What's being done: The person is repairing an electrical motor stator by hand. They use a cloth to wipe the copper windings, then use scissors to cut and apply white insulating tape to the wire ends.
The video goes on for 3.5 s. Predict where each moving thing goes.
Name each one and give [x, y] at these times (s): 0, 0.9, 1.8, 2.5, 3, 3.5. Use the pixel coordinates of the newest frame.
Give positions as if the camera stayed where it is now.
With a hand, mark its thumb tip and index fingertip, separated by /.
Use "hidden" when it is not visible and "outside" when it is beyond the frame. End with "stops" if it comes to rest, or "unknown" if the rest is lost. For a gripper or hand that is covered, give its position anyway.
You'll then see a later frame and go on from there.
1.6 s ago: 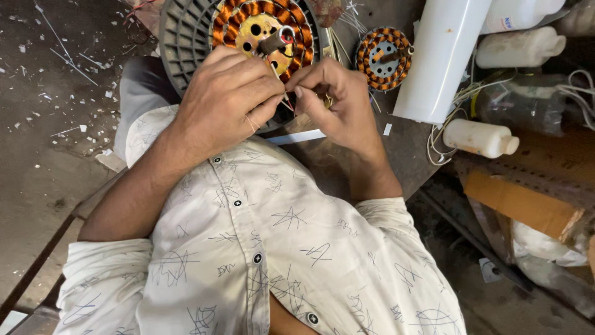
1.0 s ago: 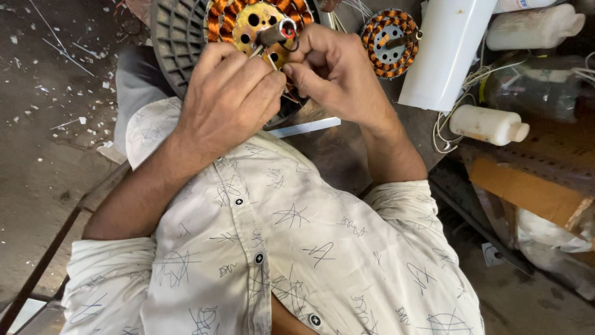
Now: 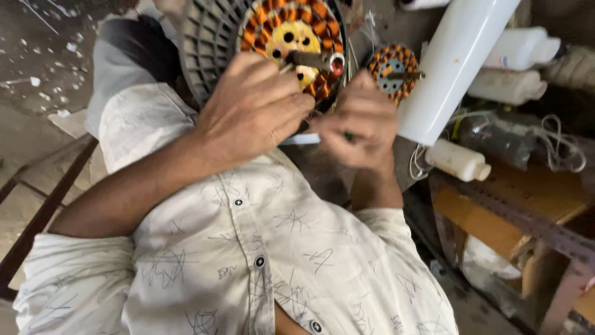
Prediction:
large copper-wound stator with yellow hub and lead wires: [291, 45] [299, 49] [298, 52] [290, 41] [287, 32] [288, 29]
left hand: [309, 114]/[309, 100] [311, 125]/[313, 122] [310, 124]/[311, 129] [304, 121]/[306, 117] [293, 109]/[290, 104] [289, 99]/[282, 94]
right hand: [320, 116]/[317, 117] [334, 101]/[338, 99] [332, 118]/[337, 120] [335, 137]/[355, 99] [306, 120]/[318, 105] [332, 93]/[338, 113]

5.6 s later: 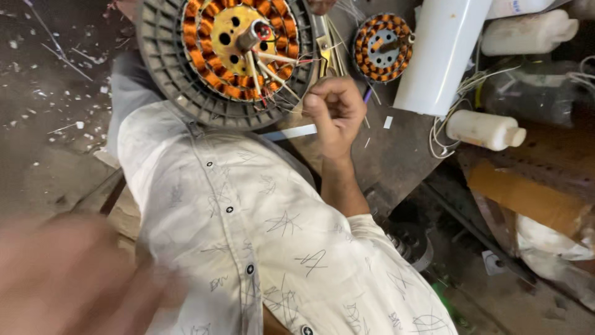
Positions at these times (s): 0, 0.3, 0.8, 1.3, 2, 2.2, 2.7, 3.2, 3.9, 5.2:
left hand: [250, 212]/[248, 198] [269, 120]/[253, 97] [238, 67]/[228, 62] [279, 101]/[280, 75] [278, 97]/[278, 88] [273, 101]/[280, 92] [278, 99]/[284, 87] [280, 96]/[282, 94] [282, 98]/[281, 93] [276, 121]/[278, 114]
right hand: [309, 95]/[314, 92] [295, 85]/[301, 83] [296, 81]/[303, 79] [282, 85]/[289, 72] [310, 88]/[311, 85] [304, 100]/[309, 89] [300, 107]/[308, 107] [304, 93]/[309, 95] [301, 88]/[308, 92] [300, 119]/[302, 121]

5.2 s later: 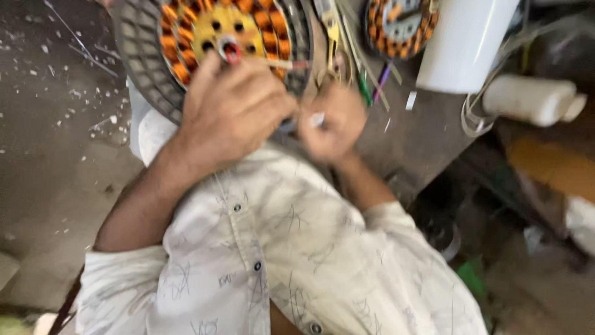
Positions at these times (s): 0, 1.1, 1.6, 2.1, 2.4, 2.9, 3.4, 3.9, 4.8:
left hand: [280, 116]/[282, 108] [295, 124]/[298, 123] [292, 128]/[294, 120] [299, 121]/[301, 119] [294, 122]/[293, 109] [289, 105]/[280, 96] [264, 100]/[255, 99] [213, 101]/[196, 63] [277, 93]/[284, 78]
right hand: [307, 110]/[309, 112] [315, 133]/[322, 131] [312, 126]/[314, 130] [302, 131]/[311, 132] [322, 139]/[327, 107] [293, 99]/[304, 87] [316, 72]/[325, 88] [285, 90]/[284, 78] [295, 102]/[305, 90]

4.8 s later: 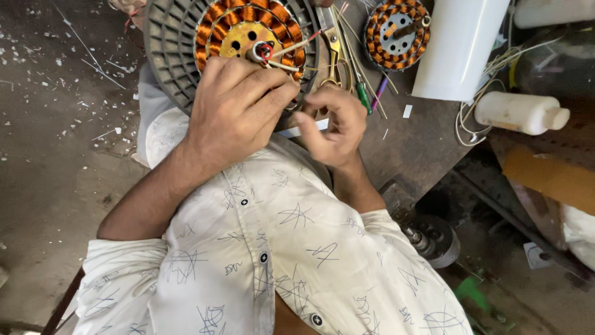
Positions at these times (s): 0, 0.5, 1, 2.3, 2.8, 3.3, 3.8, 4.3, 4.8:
large copper-wound stator with yellow hub and lead wires: [250, 49] [249, 48] [249, 45] [247, 48] [250, 52] [251, 57] [252, 62] [249, 64] [246, 67]
left hand: [285, 101]/[292, 88] [278, 101]/[285, 91] [290, 102]/[292, 82] [282, 89]/[291, 81] [289, 95]/[296, 89] [291, 93]/[307, 79] [289, 107]/[309, 99] [288, 113]/[301, 103] [285, 117]/[297, 109]
right hand: [300, 111]/[310, 101] [299, 100]/[305, 98] [304, 105]/[308, 97] [309, 69]/[313, 75] [314, 87]/[316, 82] [309, 107]/[316, 106] [303, 108]/[307, 111] [299, 124]/[304, 118] [293, 123]/[298, 120]

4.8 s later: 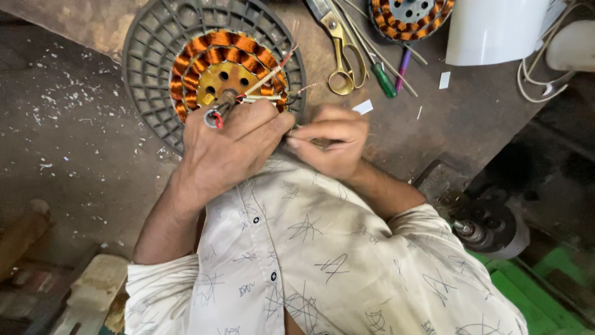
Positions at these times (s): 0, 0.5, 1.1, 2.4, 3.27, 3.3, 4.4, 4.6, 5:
large copper-wound stator with yellow hub and lead wires: [229, 86] [228, 84] [227, 86] [225, 86] [223, 83] [223, 83] [195, 77] stops
brass-handled scissors: [337, 35] [337, 35] [337, 35] [337, 35] [332, 28] [333, 26] [320, 130] [314, 134] [316, 137]
left hand: [280, 130]/[287, 121] [277, 135]/[289, 124] [276, 133]/[286, 126] [272, 128]/[280, 120] [294, 110]/[290, 109] [293, 109]/[289, 109] [259, 140]/[249, 141] [263, 141]/[253, 141] [266, 140]/[257, 137]
right hand: [297, 127]/[300, 124] [299, 128]/[304, 123] [305, 117]/[308, 110] [288, 141]/[296, 113] [334, 75]/[334, 74] [330, 67]/[335, 61] [312, 136]/[300, 128] [296, 130]/[288, 122] [287, 134]/[284, 126]

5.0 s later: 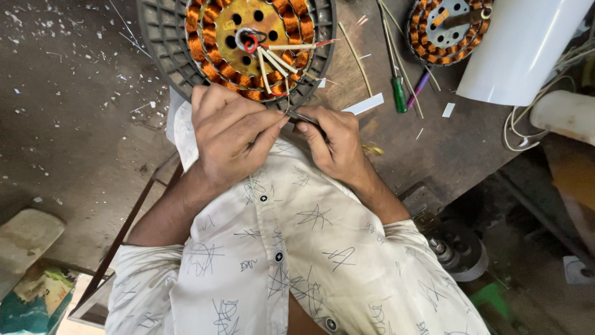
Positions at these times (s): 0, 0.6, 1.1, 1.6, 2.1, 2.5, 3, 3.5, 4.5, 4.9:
brass-handled scissors: [330, 131] [329, 129] [378, 147] [378, 142] [377, 56] [373, 13] outside [458, 99] [365, 114] [363, 120]
pink and yellow patterned cloth: hidden hidden hidden hidden hidden outside outside outside [386, 45] [386, 45]
left hand: [284, 121]/[278, 115] [287, 116]/[283, 112] [276, 125]/[270, 127] [146, 59]/[156, 59] unknown
right hand: [301, 121]/[300, 113] [297, 113]/[303, 116] [342, 142]/[334, 107] [343, 129]/[337, 104] [343, 12]/[341, 27] outside outside [435, 89]/[415, 86] [340, 102]/[335, 93] [351, 103]/[344, 72]

